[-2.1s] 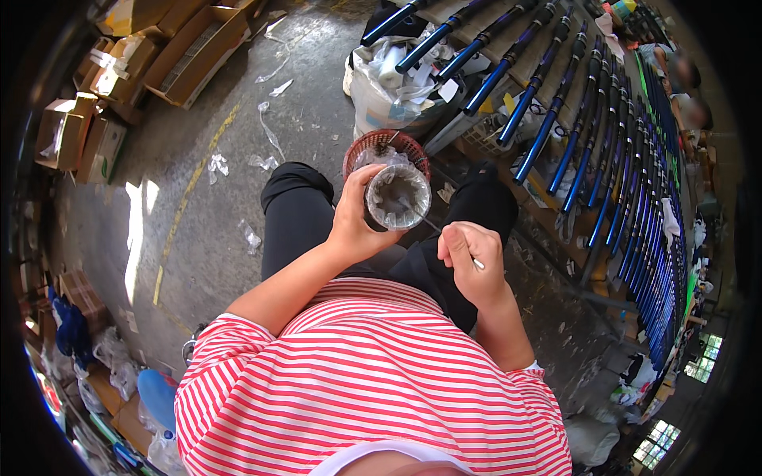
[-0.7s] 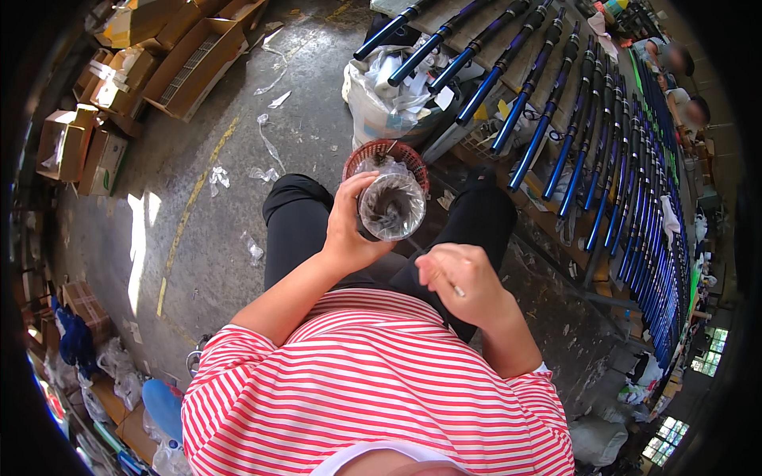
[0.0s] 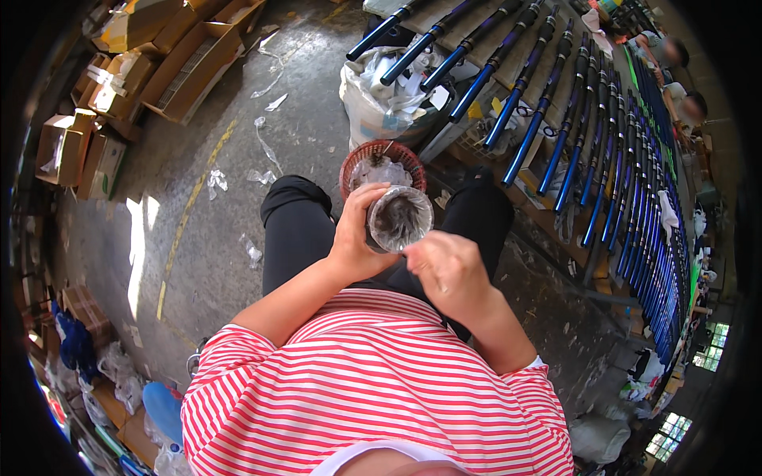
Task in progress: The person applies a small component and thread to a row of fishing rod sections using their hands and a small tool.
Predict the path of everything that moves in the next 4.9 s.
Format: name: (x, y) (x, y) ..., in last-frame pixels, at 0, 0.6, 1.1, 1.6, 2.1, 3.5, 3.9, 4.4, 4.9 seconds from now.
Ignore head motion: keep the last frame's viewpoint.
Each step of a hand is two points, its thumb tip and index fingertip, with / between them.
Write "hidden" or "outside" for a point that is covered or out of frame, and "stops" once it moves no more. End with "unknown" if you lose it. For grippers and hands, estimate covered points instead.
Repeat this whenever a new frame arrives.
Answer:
plastic-lined glue cup: (400, 219) (396, 219) (391, 217) (381, 211) (392, 217) (391, 219) (381, 210) stops
thin metal glue spatula: (407, 252) (403, 252) (424, 238) (410, 256) (395, 250) (397, 250) (398, 256) (397, 252) (420, 238)
left hand: (401, 242)/(386, 193) (400, 239)/(380, 192) (396, 237)/(373, 190) (392, 233)/(364, 185) (397, 236)/(373, 188) (397, 241)/(372, 191) (390, 230)/(360, 183) (397, 239)/(369, 188) (395, 235)/(363, 187)
right hand: (412, 251)/(417, 257) (400, 265)/(408, 267) (418, 260)/(424, 263) (412, 277)/(424, 283) (394, 275)/(402, 279) (396, 276)/(404, 273) (404, 289)/(410, 283) (390, 286)/(398, 283) (414, 264)/(422, 268)

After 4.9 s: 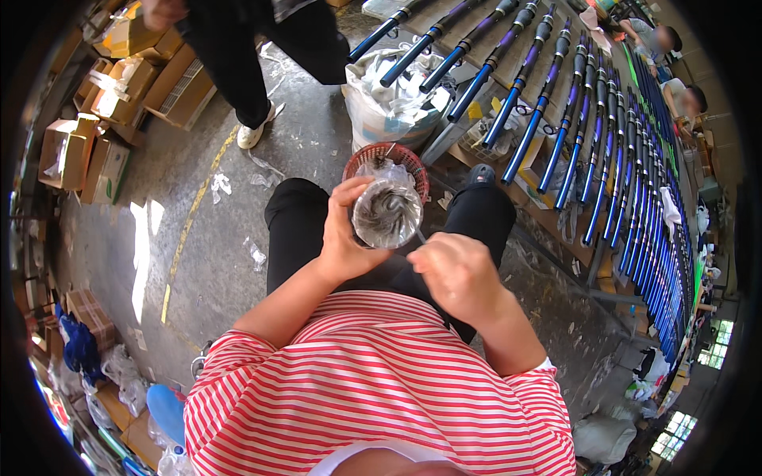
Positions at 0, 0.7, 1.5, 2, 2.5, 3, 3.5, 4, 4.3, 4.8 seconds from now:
plastic-lined glue cup: (387, 214) (389, 213) (385, 216) (378, 211) (386, 213) (386, 213) (376, 207) (378, 208) (382, 210) (373, 206)
thin metal glue spatula: (420, 237) (397, 252) (406, 243) (417, 245) (392, 252) (420, 235) (418, 242) (434, 225) stops
left hand: (397, 236)/(364, 189) (400, 236)/(367, 186) (398, 238)/(363, 191) (394, 235)/(359, 187) (401, 234)/(365, 186) (396, 234)/(365, 189) (386, 229)/(355, 182) (387, 230)/(359, 183) (388, 230)/(361, 183) (387, 232)/(353, 178)
right hand: (414, 263)/(423, 266) (394, 284)/(395, 275) (397, 270)/(409, 271) (419, 270)/(426, 272) (396, 283)/(403, 284) (417, 261)/(422, 263) (427, 269)/(427, 270) (464, 238)/(468, 229) (460, 232)/(467, 232) (455, 231)/(459, 236)

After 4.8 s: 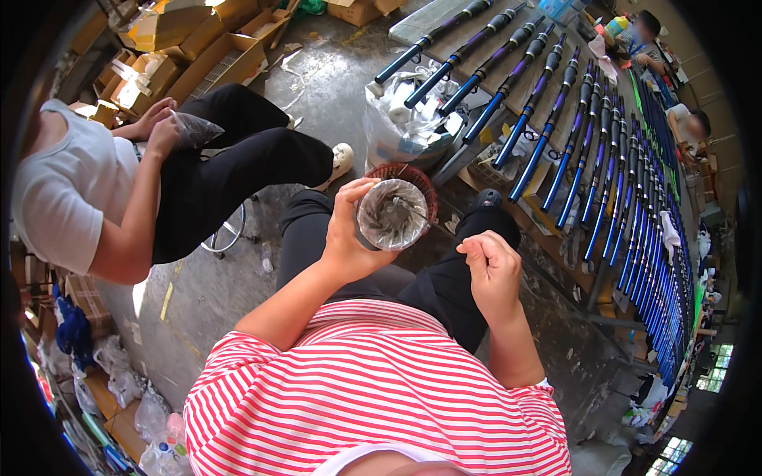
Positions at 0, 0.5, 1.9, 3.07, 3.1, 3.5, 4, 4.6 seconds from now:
plastic-lined glue cup: (392, 214) (363, 169) (590, 134) stops
thin metal glue spatula: (448, 236) (450, 215) (437, 211) (405, 154) stops
left hand: (402, 240)/(376, 186) (384, 211)/(344, 142) (346, 9)/(348, 41) (394, 70)/(408, 82) stops
right hand: (466, 241)/(469, 246) (472, 230)/(469, 236) (450, 221)/(445, 225) (423, 156)/(419, 166) stops

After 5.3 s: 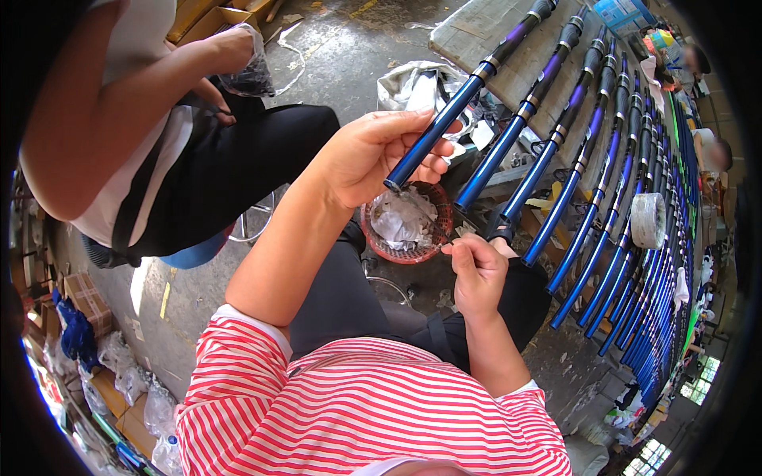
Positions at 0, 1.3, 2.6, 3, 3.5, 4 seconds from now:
thin metal glue spatula: (433, 228) (465, 249) (463, 249) (472, 259) (489, 263) (483, 262)
left hand: (423, 113)/(452, 126) (477, 144)/(495, 162) (467, 135)/(500, 153) (468, 139)/(501, 157) (512, 163)/(529, 192) (498, 171)/(524, 192)
right hand: (452, 246)/(447, 251) (482, 264)/(474, 268) (481, 264)/(472, 268) (487, 272)/(481, 274) (506, 278)/(493, 280) (499, 279)/(488, 282)

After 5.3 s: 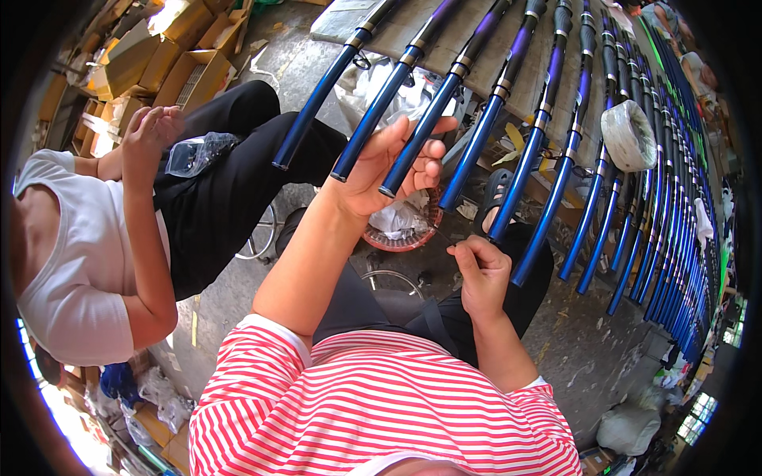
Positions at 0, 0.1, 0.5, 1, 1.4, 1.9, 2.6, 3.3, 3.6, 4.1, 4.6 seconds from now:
thin metal glue spatula: (438, 230) (445, 236) (463, 235) (460, 236) (458, 235) (458, 234) (464, 245) (481, 246) stops
left hand: (405, 119)/(451, 123) (399, 120)/(448, 121) (452, 129)/(488, 152) (453, 135)/(491, 149) (453, 131)/(492, 146) (452, 136)/(492, 146) (448, 131)/(490, 141) (496, 150)/(523, 170) (492, 155)/(526, 169) (496, 156)/(530, 171) (498, 161)/(533, 174)
right hand: (455, 247)/(452, 253) (462, 253)/(458, 258) (478, 255)/(479, 262) (475, 253)/(472, 257) (473, 250)/(470, 255) (472, 249)/(470, 252) (476, 262)/(476, 263) (496, 261)/(493, 266) stops

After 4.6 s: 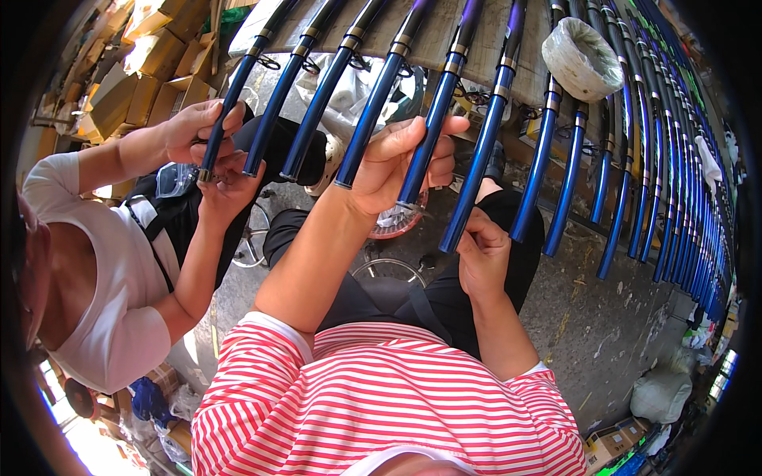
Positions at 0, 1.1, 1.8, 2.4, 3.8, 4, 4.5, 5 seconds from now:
thin metal glue spatula: (436, 219) (446, 252) (486, 255) (474, 237) (474, 240) (475, 240) (487, 244) (508, 242)
left hand: (413, 121)/(462, 126) (396, 171)/(412, 176) (451, 166)/(486, 190) (459, 138)/(502, 160) (457, 144)/(505, 154) (454, 140)/(503, 151) (447, 143)/(496, 150) (521, 159)/(544, 179)
right hand: (450, 234)/(454, 233) (463, 265)/(460, 267) (501, 270)/(495, 276) (494, 250)/(492, 255) (485, 253)/(490, 254) (486, 254)/(491, 254) (497, 260)/(501, 260) (520, 259)/(520, 260)

